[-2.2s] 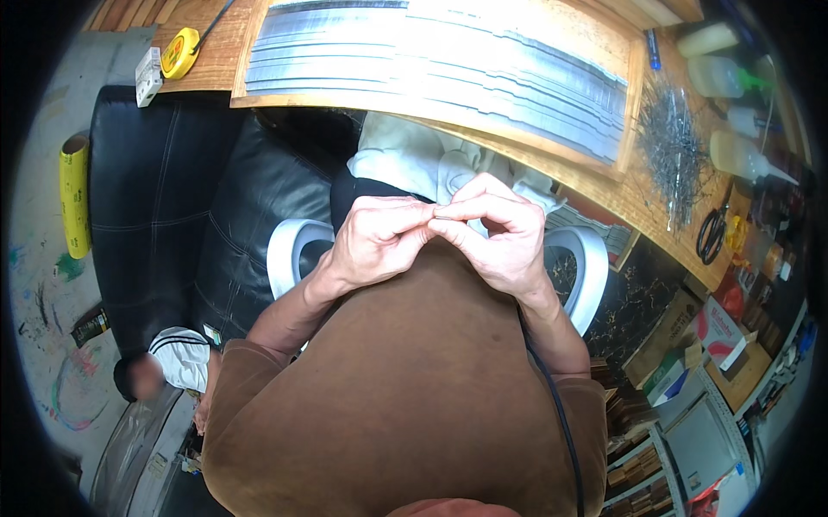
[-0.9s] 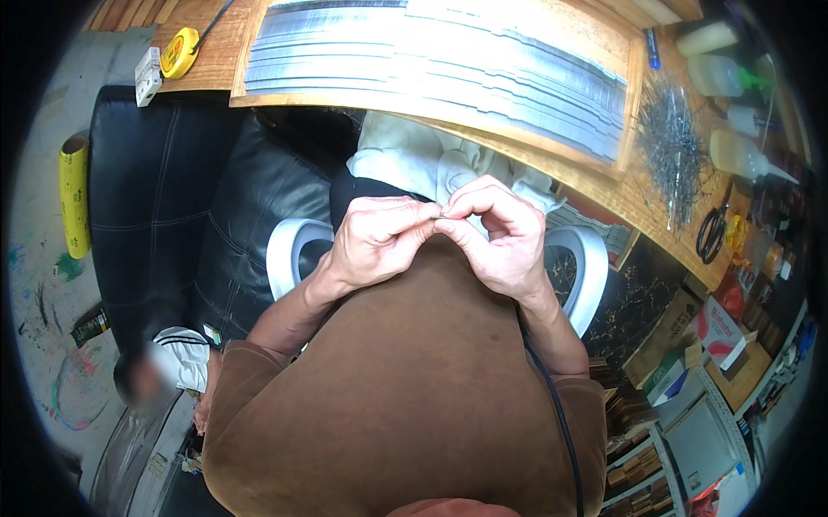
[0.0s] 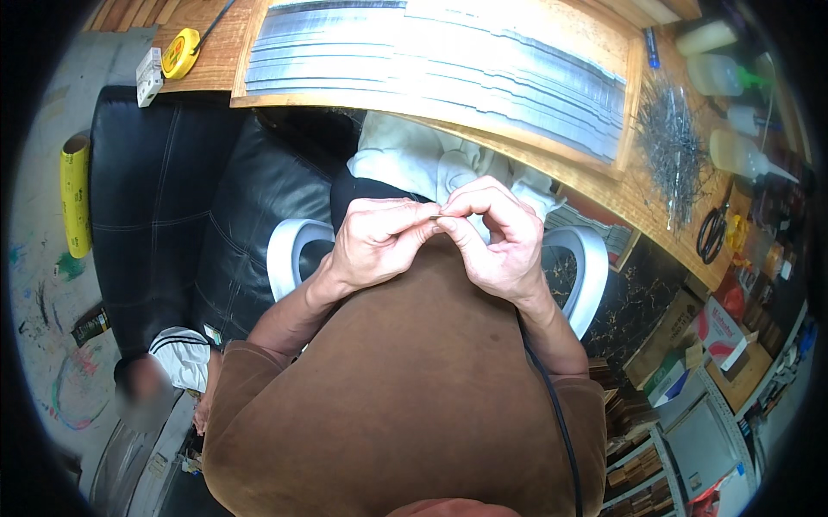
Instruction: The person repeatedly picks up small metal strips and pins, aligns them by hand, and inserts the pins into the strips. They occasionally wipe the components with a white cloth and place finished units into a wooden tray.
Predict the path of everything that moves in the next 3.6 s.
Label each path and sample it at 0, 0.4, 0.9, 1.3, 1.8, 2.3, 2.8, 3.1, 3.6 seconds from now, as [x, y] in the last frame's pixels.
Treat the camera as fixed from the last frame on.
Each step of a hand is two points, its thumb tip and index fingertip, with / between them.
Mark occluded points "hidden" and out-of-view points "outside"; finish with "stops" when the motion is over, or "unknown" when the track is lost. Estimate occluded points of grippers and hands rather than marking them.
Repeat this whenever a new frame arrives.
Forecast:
stack of small metal strips: [437, 216] [427, 205] [504, 172] [511, 160] [474, 205] [455, 214] [449, 220] stops
left hand: [436, 226]/[442, 209] [434, 208]/[442, 200] [499, 182]/[516, 163] [511, 162]/[539, 153] [493, 188]/[495, 198] [455, 225]/[467, 213] [448, 229]/[460, 215] [449, 230]/[461, 217] [448, 223]/[458, 210]
right hand: [445, 219]/[451, 216] [608, 192]/[613, 197] [516, 182]/[524, 171] [521, 167]/[526, 154] [494, 167]/[479, 162] [457, 221]/[459, 206] [449, 230]/[453, 218] [449, 231]/[453, 219] [454, 227]/[461, 219]

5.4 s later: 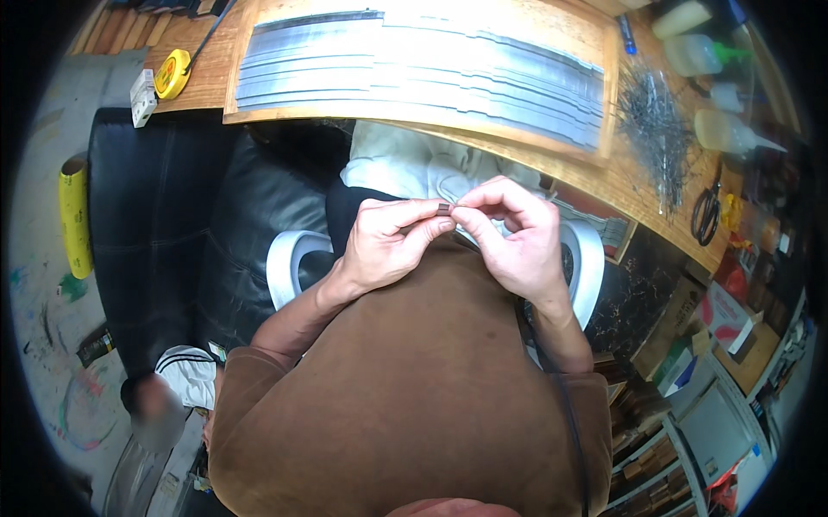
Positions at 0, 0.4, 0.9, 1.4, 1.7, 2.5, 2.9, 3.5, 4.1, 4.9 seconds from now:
stack of small metal strips: [444, 209] [455, 231] [457, 193] [438, 213] [440, 214] [444, 215] [448, 214] [449, 211] [501, 179] [466, 201]
left hand: [447, 221]/[451, 208] [471, 212]/[476, 215] [462, 206]/[469, 195] [445, 224]/[455, 210] [447, 226]/[457, 211] [444, 225]/[451, 210] [448, 226]/[452, 210] [449, 219]/[456, 205] [493, 196]/[510, 175] [481, 192]/[482, 200]
right hand: [468, 209]/[471, 203] [464, 193]/[460, 182] [461, 196]/[460, 180] [444, 223]/[446, 209] [444, 225]/[446, 212] [445, 226]/[450, 215] [449, 221]/[456, 213] [466, 208]/[470, 205] [514, 184]/[517, 175] [478, 174]/[469, 172]

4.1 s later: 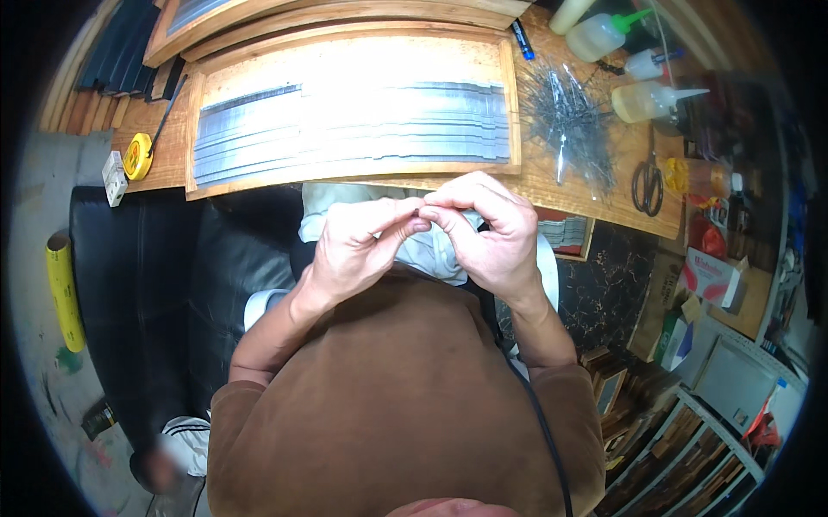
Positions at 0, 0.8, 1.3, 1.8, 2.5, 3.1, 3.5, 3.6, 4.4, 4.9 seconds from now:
stack of small metal strips: [420, 209] [404, 236] [394, 245] stops
left hand: [420, 226]/[430, 205] [414, 225]/[418, 232] [399, 255]/[404, 244] [397, 264]/[402, 250] stops
right hand: [430, 211]/[430, 203] [410, 210]/[403, 209] [397, 247]/[395, 234] [394, 261]/[392, 250] [394, 262]/[392, 251] [395, 259]/[398, 249] [396, 259]/[399, 251] [396, 259]/[399, 251] [457, 225]/[461, 221] [402, 249]/[401, 242]

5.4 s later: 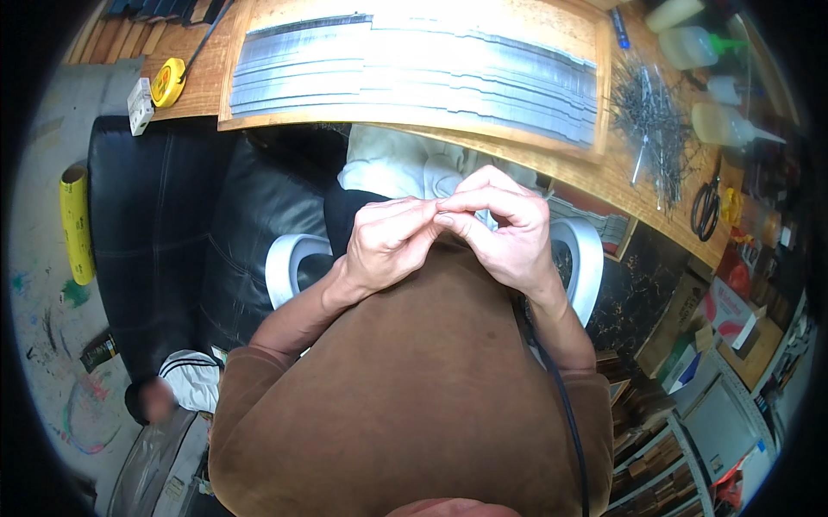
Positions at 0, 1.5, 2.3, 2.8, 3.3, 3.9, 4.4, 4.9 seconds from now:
stack of small metal strips: [436, 211] [420, 192] [420, 199] [421, 200] [431, 204] [427, 216] [439, 219] [426, 189]
left hand: [442, 218]/[445, 209] [427, 203]/[434, 192] [427, 207]/[434, 196] [424, 210]/[435, 197] [435, 218]/[441, 207] [372, 203]/[436, 209] [348, 194]/[450, 212] [423, 180]/[455, 180]
right hand: [445, 218]/[444, 204] [428, 198]/[427, 188] [428, 204]/[425, 192] [428, 206]/[426, 194] [432, 195]/[431, 186] [434, 234]/[457, 226] [445, 240]/[470, 239] [522, 225]/[541, 238]

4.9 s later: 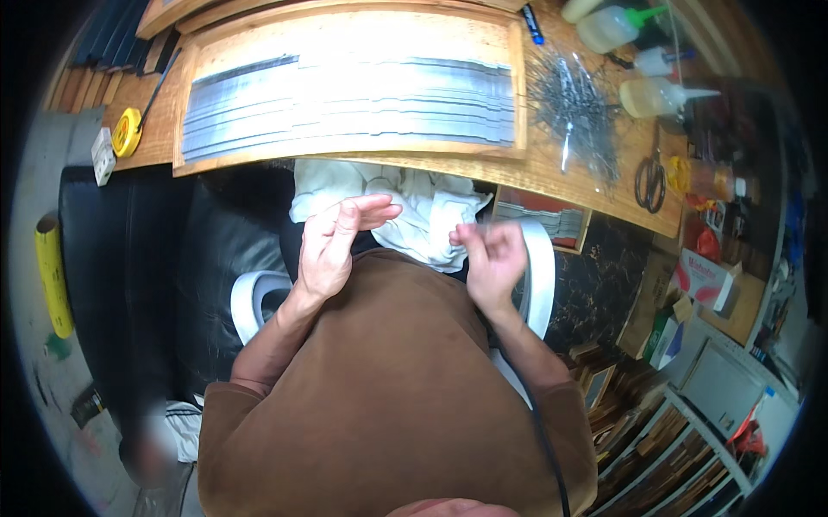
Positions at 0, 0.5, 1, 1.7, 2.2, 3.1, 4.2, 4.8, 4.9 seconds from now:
stack of small metal strips: [361, 211] [402, 228] [404, 235] [402, 233] [401, 234] [411, 203] [404, 251] [397, 233] [395, 229]
left hand: [355, 202]/[389, 198] [383, 177]/[404, 194] [399, 198]/[409, 201] [391, 203]/[407, 202] [397, 210]/[412, 207] [418, 199]/[421, 197] [416, 233]/[419, 242] [409, 222]/[414, 225] [406, 224]/[412, 225]
right hand: [461, 231]/[482, 240] [402, 263]/[425, 258] [401, 265]/[423, 263] [399, 262]/[422, 263] [399, 263]/[421, 265] [403, 239]/[424, 237] [407, 211]/[399, 211] [405, 203]/[399, 193] [407, 203]/[399, 196]

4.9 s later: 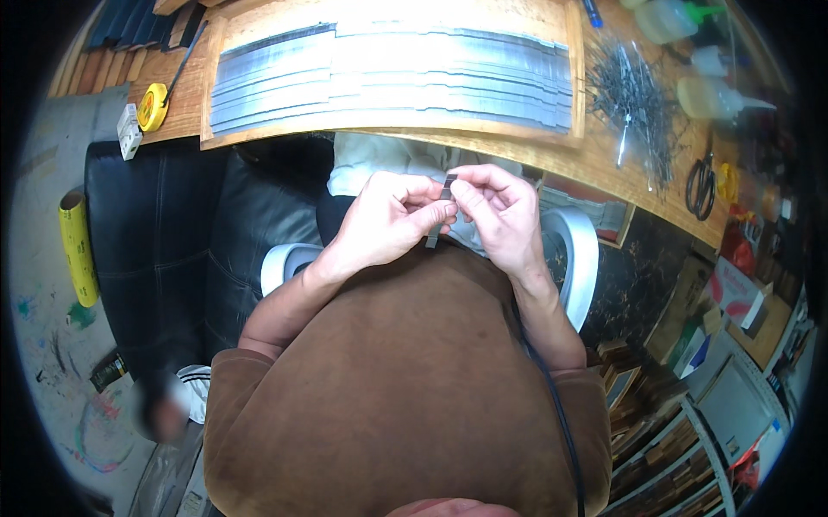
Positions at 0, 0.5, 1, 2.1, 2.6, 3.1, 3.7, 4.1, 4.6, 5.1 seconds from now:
stack of small metal strips: [440, 211] [451, 200] [445, 220] [439, 241] [438, 244] [437, 244] hidden hidden hidden hidden
left hand: [452, 206]/[458, 207] [451, 211]/[457, 208] [456, 206]/[461, 211] [450, 231]/[460, 230] [448, 231]/[458, 230] [445, 229]/[455, 230] [268, 36]/outside outside outside outside
right hand: [454, 184]/[446, 175] [456, 193]/[446, 185] [453, 186]/[439, 178] [442, 212]/[435, 209] [442, 212]/[433, 208] [438, 214]/[432, 208] outside outside outside outside

